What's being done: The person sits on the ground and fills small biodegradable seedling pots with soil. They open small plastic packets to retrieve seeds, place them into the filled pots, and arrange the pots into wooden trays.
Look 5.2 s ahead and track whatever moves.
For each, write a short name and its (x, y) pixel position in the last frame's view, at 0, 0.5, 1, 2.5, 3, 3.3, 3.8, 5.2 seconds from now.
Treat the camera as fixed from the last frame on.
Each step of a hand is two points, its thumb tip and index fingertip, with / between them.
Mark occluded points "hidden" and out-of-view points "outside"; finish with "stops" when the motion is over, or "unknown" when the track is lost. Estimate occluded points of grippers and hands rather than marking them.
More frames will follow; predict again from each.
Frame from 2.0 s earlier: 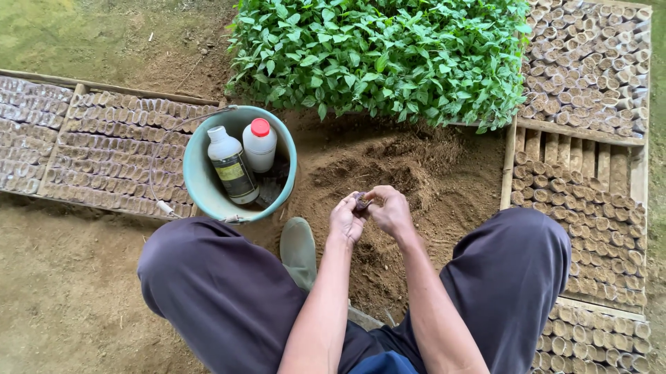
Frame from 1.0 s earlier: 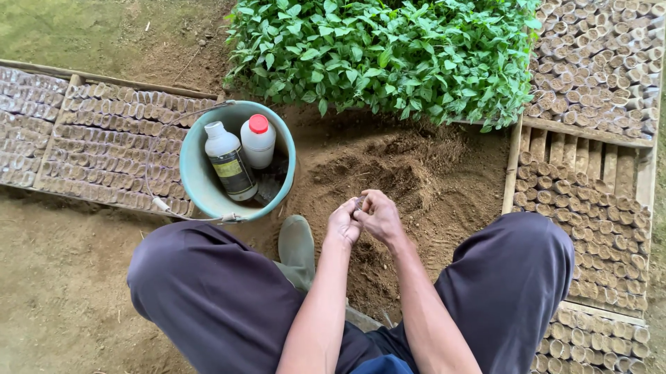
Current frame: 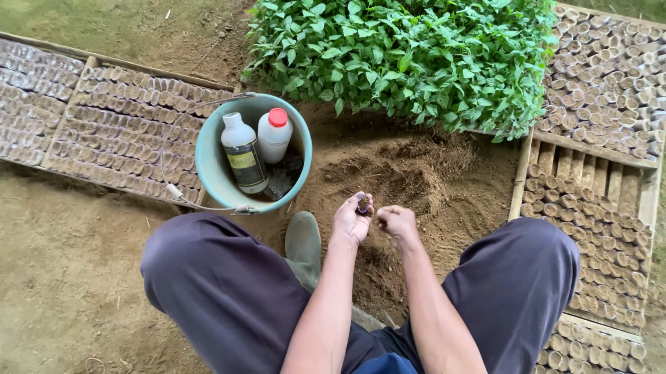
right hand: (377, 213)/(379, 212) (380, 197)/(375, 193) (376, 203)/(372, 193) (366, 234)/(383, 218) (373, 223)/(373, 221) (381, 194)/(383, 189) (377, 196)/(370, 190) (368, 238)/(366, 239)

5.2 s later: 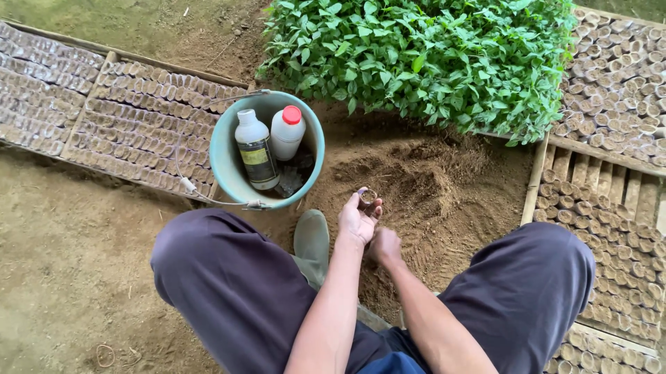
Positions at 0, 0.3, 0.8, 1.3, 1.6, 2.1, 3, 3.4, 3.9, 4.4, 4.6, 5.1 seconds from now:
small soil-filled plastic seedling pot: (367, 202) (368, 202) (375, 204) (377, 204) (374, 205) (367, 203) (379, 198) (387, 199) (392, 198) (386, 200) (396, 206) (439, 201)
left hand: (353, 193)/(364, 188) (354, 193)/(364, 189) (362, 191)/(370, 187) (365, 192)/(373, 187) (364, 193)/(373, 190) (354, 194)/(365, 189) (364, 186)/(374, 181) (375, 185)/(386, 182) (380, 181)/(390, 181) (377, 183)/(384, 186) (391, 188)/(397, 192) (434, 190)/(434, 197)
right hand: (374, 240)/(372, 241) (390, 201)/(393, 198) (383, 196)/(376, 193) (381, 194)/(379, 188) (372, 196)/(371, 193) (371, 241)/(379, 230) (393, 190)/(393, 184) (385, 187)/(384, 184) (391, 189)/(392, 186) (386, 187)/(392, 185) (400, 197)/(402, 190) (444, 194)/(448, 186)

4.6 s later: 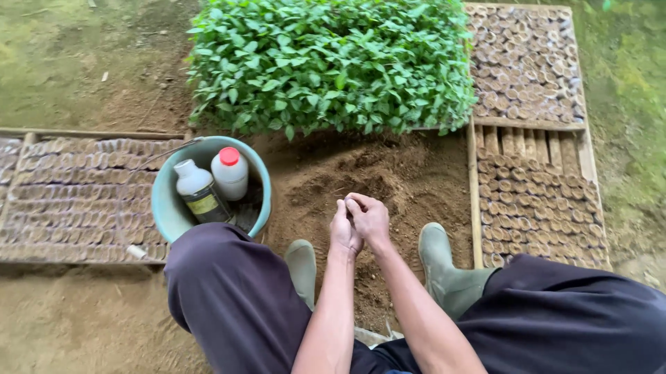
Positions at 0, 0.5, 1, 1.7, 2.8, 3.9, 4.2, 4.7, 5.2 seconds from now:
small soil-filled plastic seedling pot: (349, 213) (386, 197) hidden hidden (545, 178) (544, 178) (545, 178) (556, 172) hidden
left hand: (340, 198)/(347, 199) (379, 188)/(382, 194) (524, 126)/(528, 141) (588, 139)/(562, 167) (562, 153)/(543, 176) (565, 155)/(546, 176) (565, 155)/(548, 175) (556, 134)/(543, 151) (444, 152)/(441, 151)
right hand: (347, 204)/(348, 197) (386, 190)/(389, 182) (516, 135)/(514, 128) (550, 170)/(547, 165) (544, 178)/(540, 178) (543, 182)/(540, 181) (546, 179)/(543, 179) (570, 168)/(568, 169) (464, 151)/(462, 156)

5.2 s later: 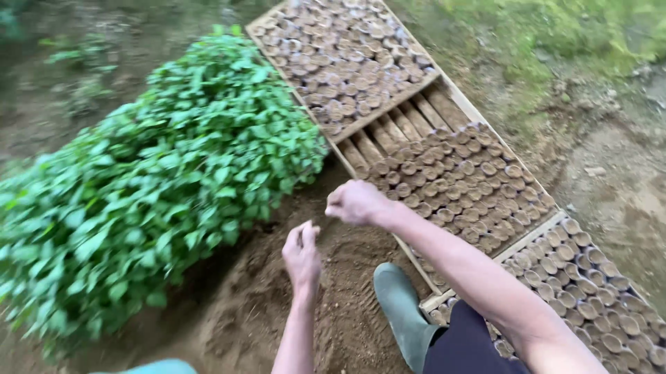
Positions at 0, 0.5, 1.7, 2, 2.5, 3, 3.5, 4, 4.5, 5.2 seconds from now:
small empty clear plastic seedling bag: hidden hidden hidden hidden hidden outside (226, 363) (229, 358) (240, 349) (239, 360)
left hand: (312, 227)/(312, 223) (236, 341)/(233, 334) (222, 354)/(228, 346) (214, 364)/(222, 352) (219, 360)/(223, 351) (199, 371)/(206, 365) (217, 360)/(223, 362) (226, 356)/(231, 358) (237, 355)/(240, 341) (241, 366)/(238, 367)
right hand: (330, 212)/(334, 213) (222, 278)/(227, 263) outside (180, 343)/(183, 343) outside/(179, 369) outside (228, 361)/(222, 349) (232, 353)/(232, 347) (240, 346)/(244, 354) (250, 341)/(247, 346)

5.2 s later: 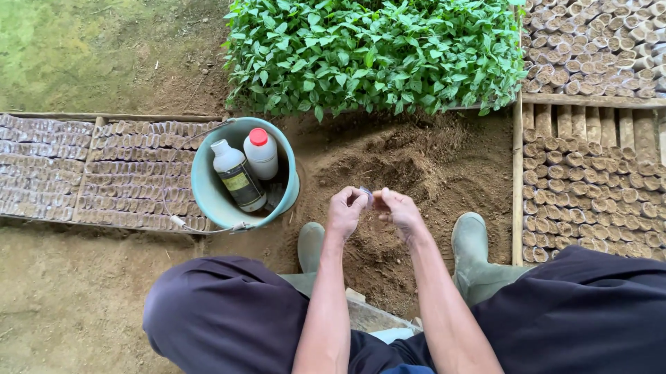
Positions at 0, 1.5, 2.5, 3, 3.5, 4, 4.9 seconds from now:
small empty clear plastic seedling bag: (367, 195) (365, 202) (362, 195) (357, 198) (354, 198) (351, 194) (367, 187)
left hand: (369, 199)/(368, 197) (358, 201)/(355, 189) (360, 210)/(354, 191) (351, 204)/(354, 203) (350, 205)/(352, 203) (348, 205)/(349, 202) (358, 190)/(362, 191)
right hand: (383, 189)/(374, 194) (381, 188)/(371, 199) (363, 194)/(361, 197) (362, 201)/(360, 204) (359, 202)/(358, 200) (360, 199)/(359, 195) (373, 185)/(371, 187)

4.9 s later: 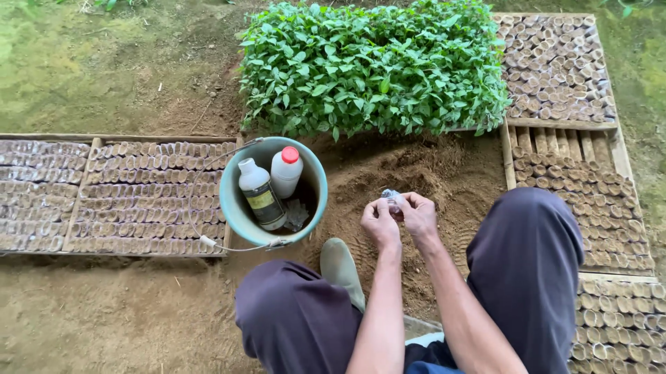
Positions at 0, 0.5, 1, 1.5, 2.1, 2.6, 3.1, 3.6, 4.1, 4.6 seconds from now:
small empty clear plastic seedling bag: (391, 199) (393, 207) (403, 206) (397, 211) (391, 222) (390, 226) (389, 227) (391, 223) (389, 221) (386, 226)
left hand: (382, 202)/(386, 203) (382, 212)/(383, 213) (408, 225)/(402, 206) (400, 223)/(400, 221) (388, 221)/(388, 220) (383, 222)/(384, 222) (381, 223)/(381, 225) (383, 233)/(385, 223) (393, 228)/(387, 220) (381, 229)/(382, 232)
right hand: (398, 197)/(395, 199) (403, 207)/(401, 205) (413, 209)/(409, 204) (406, 218)/(403, 216) (399, 225)/(396, 223) (395, 227)/(395, 225) stops

